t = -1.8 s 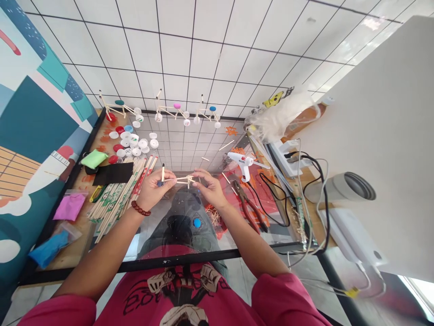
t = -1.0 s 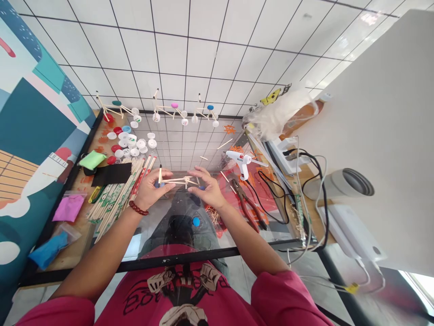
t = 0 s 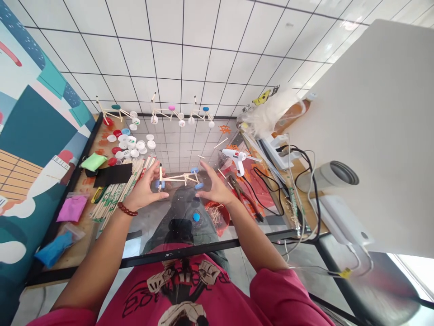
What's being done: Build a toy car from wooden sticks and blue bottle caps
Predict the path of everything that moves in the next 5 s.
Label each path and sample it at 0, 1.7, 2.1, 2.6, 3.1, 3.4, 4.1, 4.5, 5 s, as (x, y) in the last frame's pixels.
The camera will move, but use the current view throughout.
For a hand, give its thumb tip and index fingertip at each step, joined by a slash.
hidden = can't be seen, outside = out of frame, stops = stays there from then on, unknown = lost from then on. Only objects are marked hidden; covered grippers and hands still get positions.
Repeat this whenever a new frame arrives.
white hot glue gun: (237, 158) (236, 157) (229, 163) (218, 173) (208, 175) (208, 176) (208, 176) (210, 176) (212, 176)
left hand: (169, 194)/(159, 160) (170, 189)/(163, 166) (164, 190)/(159, 160) (132, 175)/(142, 158) (142, 170)/(142, 160) (141, 170)/(141, 160) (141, 170)/(141, 160) (143, 170)/(142, 161) (145, 170)/(142, 161)
right hand: (195, 196)/(200, 162) (231, 170)/(239, 169) unknown

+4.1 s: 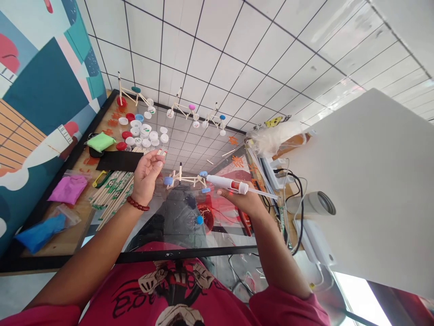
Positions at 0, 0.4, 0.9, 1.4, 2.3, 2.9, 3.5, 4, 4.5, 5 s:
white hot glue gun: (229, 184) (229, 184) (229, 184) (229, 184) (231, 195) (238, 181) (248, 175) (248, 178) stops
left hand: (161, 163)/(159, 152) (162, 163)/(160, 153) (163, 164)/(160, 153) (164, 164)/(160, 153) (163, 163)/(159, 153) (163, 163)/(158, 153) (161, 162)/(155, 153) (169, 168)/(163, 160) (169, 164)/(164, 162) (174, 168)/(168, 163)
right hand: (215, 191)/(226, 195) (214, 190)/(226, 193) (213, 188)/(225, 192) (214, 190)/(224, 194) (218, 202)/(222, 199) (225, 187)/(228, 187) (240, 177)/(240, 176) (239, 185)/(243, 184) (264, 198)/(266, 190) (263, 184)/(268, 184)

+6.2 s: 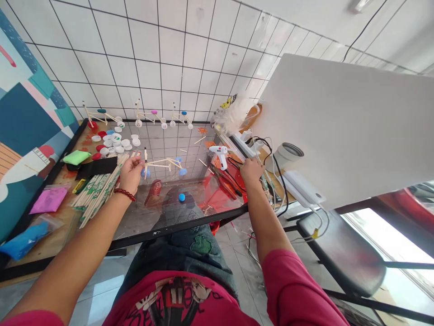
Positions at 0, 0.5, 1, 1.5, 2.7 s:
right hand: (243, 163)/(244, 162) (244, 164)/(243, 163) (244, 164)/(245, 164) (243, 165)/(242, 161) (252, 158)/(251, 155)

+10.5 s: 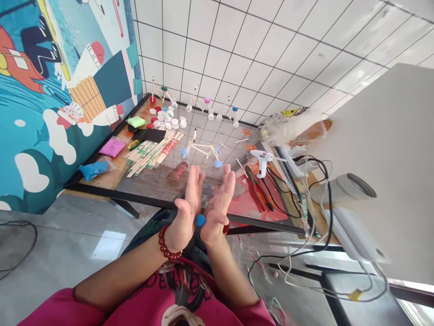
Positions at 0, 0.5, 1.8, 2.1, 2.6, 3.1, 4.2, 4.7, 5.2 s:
small lump of blue clay: (200, 220) (200, 219) (197, 219) (207, 205) (205, 206) (209, 208) stops
left hand: (172, 197)/(198, 165) (184, 189)/(198, 173) (192, 183)/(219, 190) (202, 197)/(208, 202) (210, 209)/(210, 209) (202, 198)/(209, 206) (207, 208)/(210, 206) stops
right hand: (224, 222)/(237, 172) (201, 236)/(240, 184) (201, 222)/(193, 210) (204, 209)/(206, 201) (206, 207)/(202, 203) (205, 208)/(202, 203) (202, 209)/(203, 203) (201, 216)/(201, 208) (200, 214)/(201, 204)

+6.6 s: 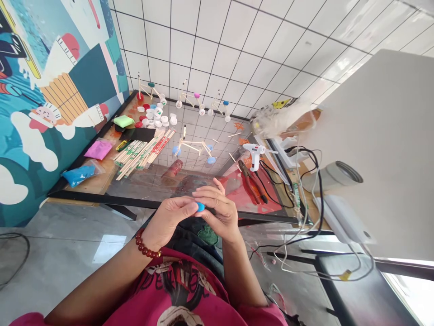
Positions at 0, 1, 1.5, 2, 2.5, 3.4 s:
small lump of blue clay: (200, 207) (198, 207) (196, 209) (201, 212) (199, 219) (191, 205)
left hand: (198, 203)/(202, 210) (197, 203)/(200, 209) (202, 211)/(199, 213) (197, 208)/(202, 216) (194, 215)/(200, 214) (192, 207)/(196, 202)
right hand: (196, 213)/(193, 202) (190, 212)/(191, 201) (193, 212)/(189, 207) (192, 219)/(193, 205) (198, 228)/(190, 213) (188, 237)/(195, 195)

